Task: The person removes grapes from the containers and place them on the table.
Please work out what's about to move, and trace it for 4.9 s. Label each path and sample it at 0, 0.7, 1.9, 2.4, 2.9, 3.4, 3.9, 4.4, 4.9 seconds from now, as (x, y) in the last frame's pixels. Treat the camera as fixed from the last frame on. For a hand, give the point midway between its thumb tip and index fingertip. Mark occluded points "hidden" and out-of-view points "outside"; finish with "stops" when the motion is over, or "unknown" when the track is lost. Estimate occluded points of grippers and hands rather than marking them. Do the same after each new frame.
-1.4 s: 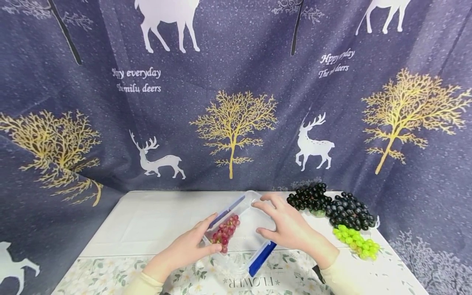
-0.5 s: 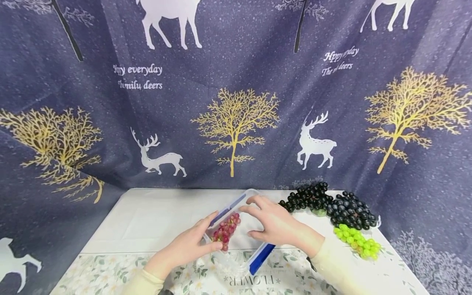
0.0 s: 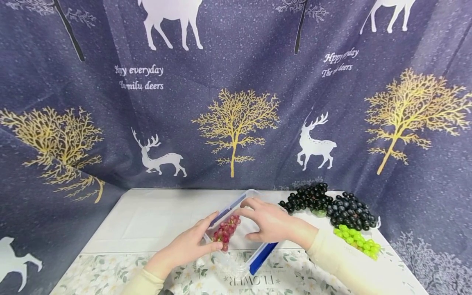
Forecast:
bunch of red grapes: (226, 230) (226, 230) (226, 230) (224, 237) (227, 240) (228, 242) stops
right hand: (237, 227) (231, 234) (224, 241) (223, 245) (226, 250) (228, 251) (229, 250) stops

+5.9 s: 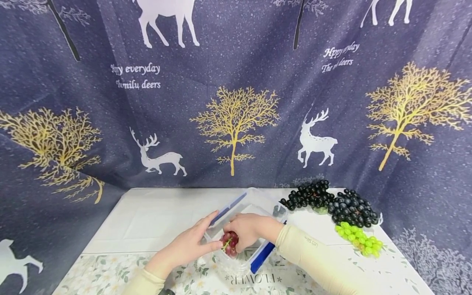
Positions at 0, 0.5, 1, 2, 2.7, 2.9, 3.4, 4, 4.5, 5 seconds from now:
bunch of red grapes: (231, 241) (231, 240) (231, 238) (233, 232) (234, 229) (235, 228) (236, 226) (237, 225) (238, 223) (242, 221)
right hand: (233, 247) (234, 246) (233, 244) (235, 238) (236, 235) (236, 234) (236, 231) (237, 230) (238, 228) (244, 225)

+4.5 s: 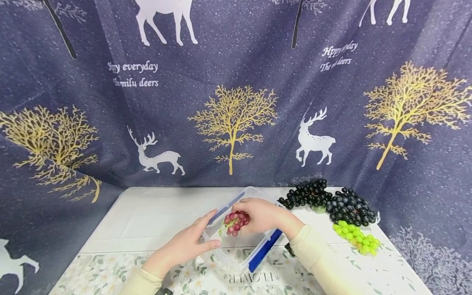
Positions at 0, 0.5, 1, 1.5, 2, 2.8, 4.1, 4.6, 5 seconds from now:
bunch of red grapes: (237, 222) (241, 220) (246, 216) (251, 215) (257, 213) (268, 211) (294, 209) (301, 211) (305, 211)
right hand: (236, 227) (242, 224) (248, 221) (253, 219) (260, 218) (272, 217) (295, 215) (303, 217) (306, 217)

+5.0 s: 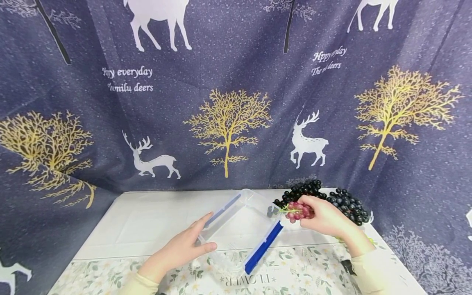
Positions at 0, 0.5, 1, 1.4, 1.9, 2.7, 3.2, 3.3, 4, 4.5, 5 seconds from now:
bunch of red grapes: (299, 211) (303, 212) (306, 213) (309, 213) (312, 213) (314, 216) (311, 219) (311, 219) (308, 223) stops
right hand: (301, 217) (305, 218) (306, 219) (310, 219) (314, 219) (313, 221) (311, 224) (311, 225) (308, 229) (307, 231) (307, 233)

